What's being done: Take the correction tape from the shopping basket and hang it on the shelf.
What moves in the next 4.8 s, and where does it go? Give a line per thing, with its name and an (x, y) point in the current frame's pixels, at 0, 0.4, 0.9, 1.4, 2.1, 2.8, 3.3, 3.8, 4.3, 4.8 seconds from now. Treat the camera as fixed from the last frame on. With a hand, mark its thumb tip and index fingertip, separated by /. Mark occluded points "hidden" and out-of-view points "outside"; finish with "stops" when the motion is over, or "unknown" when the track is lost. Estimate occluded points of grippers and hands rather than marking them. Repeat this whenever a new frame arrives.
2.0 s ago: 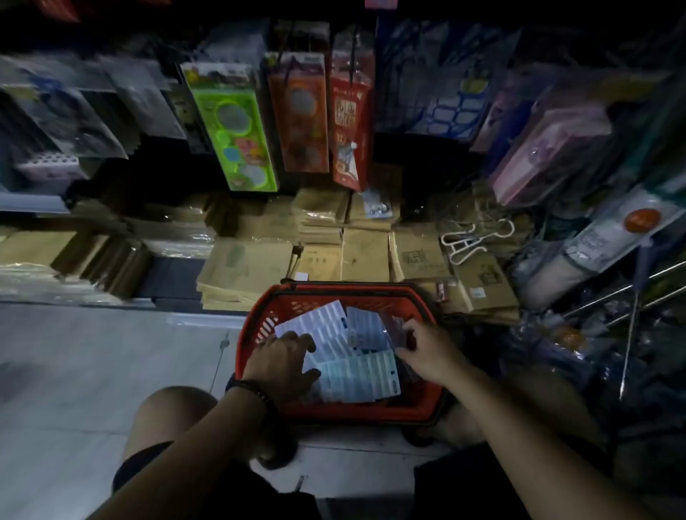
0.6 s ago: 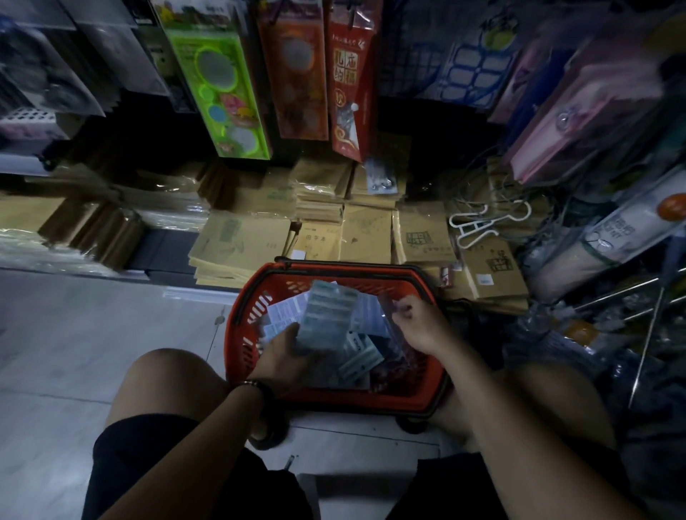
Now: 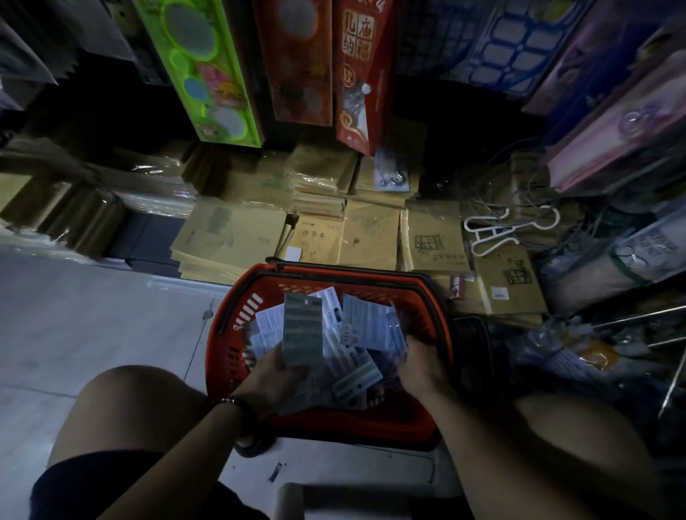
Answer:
teal correction tape pack: (302, 332) (301, 320) (294, 372) (286, 330) outside hidden hidden hidden hidden hidden
blue correction tape pack: (372, 325) (375, 324) (360, 336) (365, 363) hidden hidden hidden hidden hidden hidden
left hand: (304, 371)/(310, 350) (304, 357)/(313, 337) (313, 345)/(320, 351) (307, 313)/(314, 318) outside unknown
right hand: (400, 356)/(399, 347) (390, 337)/(383, 323) (345, 375)/(350, 354) (343, 408)/(340, 351) outside unknown

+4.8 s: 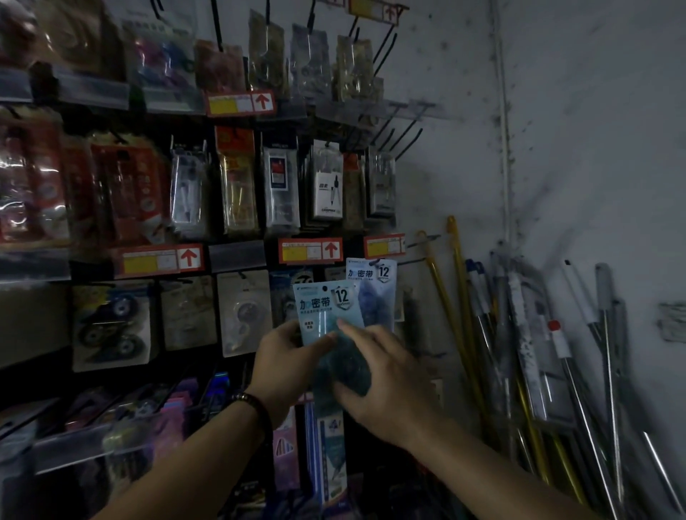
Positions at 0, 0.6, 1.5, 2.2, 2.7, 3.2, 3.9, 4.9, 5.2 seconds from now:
teal correction tape pack: (332, 341) (388, 303) (367, 308) stops
left hand: (332, 333)/(327, 323) (323, 367)/(320, 353) outside outside unknown
right hand: (331, 377)/(344, 315) (379, 323)/(393, 283) (343, 406)/(345, 387) outside outside outside outside outside outside

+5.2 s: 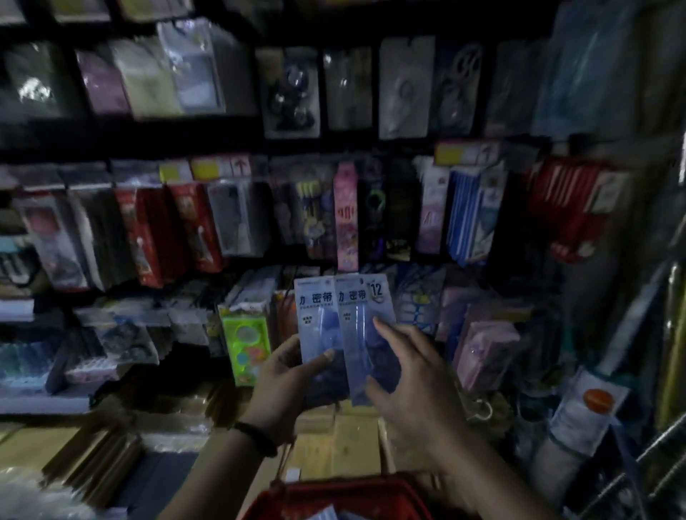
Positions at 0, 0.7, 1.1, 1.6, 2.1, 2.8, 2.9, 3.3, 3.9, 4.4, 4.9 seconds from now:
blue correction tape pack: (367, 336) (605, 107) (620, 55) (606, 55) (593, 45) (583, 37) (583, 37) (583, 37) hidden hidden hidden
blue correction tape pack: (319, 339) (478, 143) (510, 105) (510, 109) (508, 102) (606, 63) (603, 59) (602, 61) (580, 70) stops
left hand: (331, 359)/(329, 337) (481, 157)/(474, 144) (512, 118)/(504, 108) (513, 118)/(503, 109) (513, 107)/(502, 97) (518, 127)/(514, 117) (519, 131)/(515, 120) (512, 148)/(504, 141) (456, 224)/(450, 220) (344, 476)/(335, 475) outside
right hand: (367, 375)/(378, 316) (572, 163)/(597, 104) (589, 108)/(616, 45) (582, 99)/(608, 46) (562, 101)/(575, 65) (583, 99)/(631, 32) (578, 94)/(623, 30) (587, 87)/(624, 27) (573, 134)/(583, 89) (396, 421)/(394, 408) outside

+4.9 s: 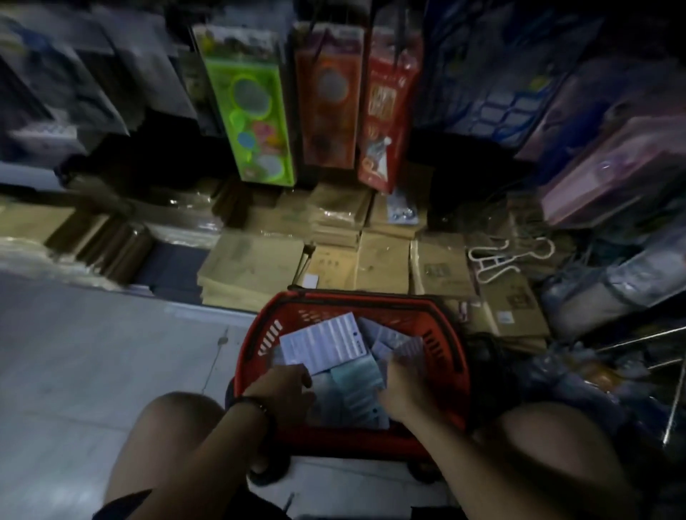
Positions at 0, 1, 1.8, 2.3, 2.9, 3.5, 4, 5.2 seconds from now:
blue correction tape pack: hidden (349, 343) (276, 301) (283, 301) (351, 299) (378, 37) hidden hidden
purple correction tape pack: (324, 343) (324, 343) (324, 343) (331, 333) (370, 311) (471, 119) hidden hidden
left hand: (313, 395)/(309, 384) (335, 364)/(300, 324) (281, 313)/(270, 304) (285, 308)/(278, 299) (356, 337)/(351, 304) (422, 142)/(418, 108) unknown
right hand: (374, 387)/(384, 361) (400, 327)/(390, 333) (339, 338)/(353, 337) (356, 334)/(363, 332) (373, 278)/(372, 288) (435, 213)/(477, 51) unknown

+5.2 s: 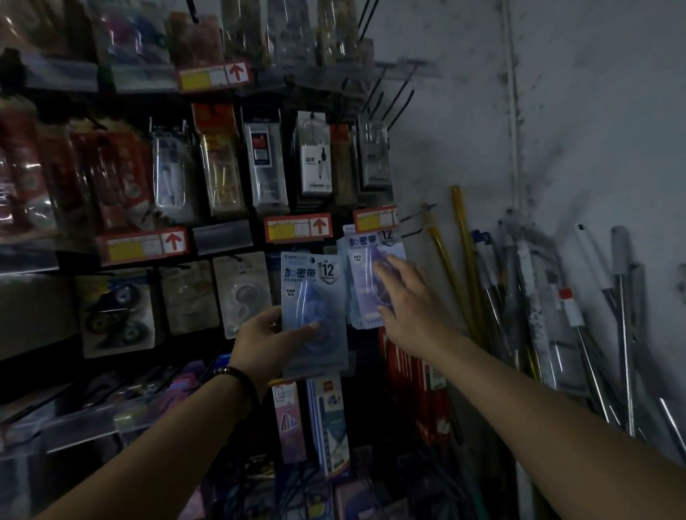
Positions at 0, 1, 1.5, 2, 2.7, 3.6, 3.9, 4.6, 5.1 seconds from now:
blue correction tape pack: (314, 313) (340, 306) (383, 284) (381, 281) (379, 279) (371, 282) stops
purple correction tape pack: (376, 277) (350, 282) (350, 282) (350, 282) (350, 282) hidden hidden hidden hidden
left hand: (320, 324)/(309, 310) (347, 325)/(342, 311) (320, 345)/(321, 331) (316, 359)/(316, 353) (316, 366)/(316, 363) outside outside outside outside
right hand: (378, 307)/(377, 259) (340, 347)/(352, 285) (378, 311)/(391, 265) (377, 304)/(389, 261) (380, 296)/(390, 256) (302, 472)/(303, 459) outside outside outside

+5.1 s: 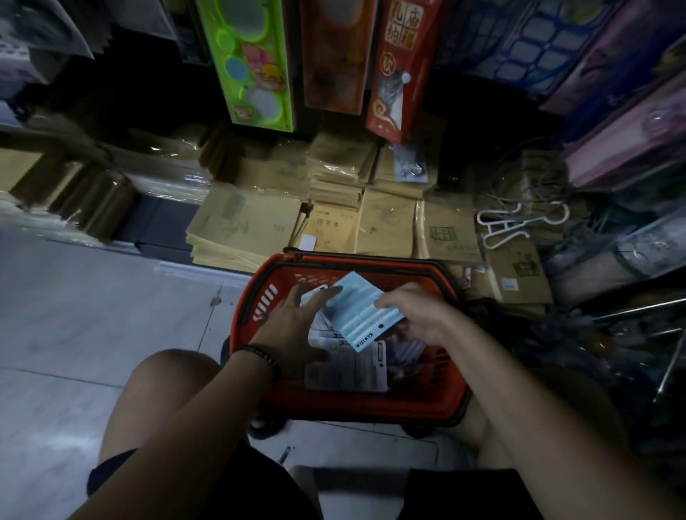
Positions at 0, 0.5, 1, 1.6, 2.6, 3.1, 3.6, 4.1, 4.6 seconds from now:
teal correction tape pack: (358, 310) (325, 289) (318, 296) (346, 281) outside hidden hidden hidden hidden
dark blue correction tape pack marked 30: (347, 366) (347, 366) (343, 352) (396, 300) hidden hidden hidden hidden hidden
left hand: (328, 361)/(338, 287) (327, 313)/(321, 301) (321, 309)/(312, 306) (343, 300)/(348, 273) outside unknown
right hand: (376, 307)/(374, 312) (395, 326)/(391, 332) (362, 350)/(368, 352) (410, 273)/(404, 280) (561, 95)/outside unknown

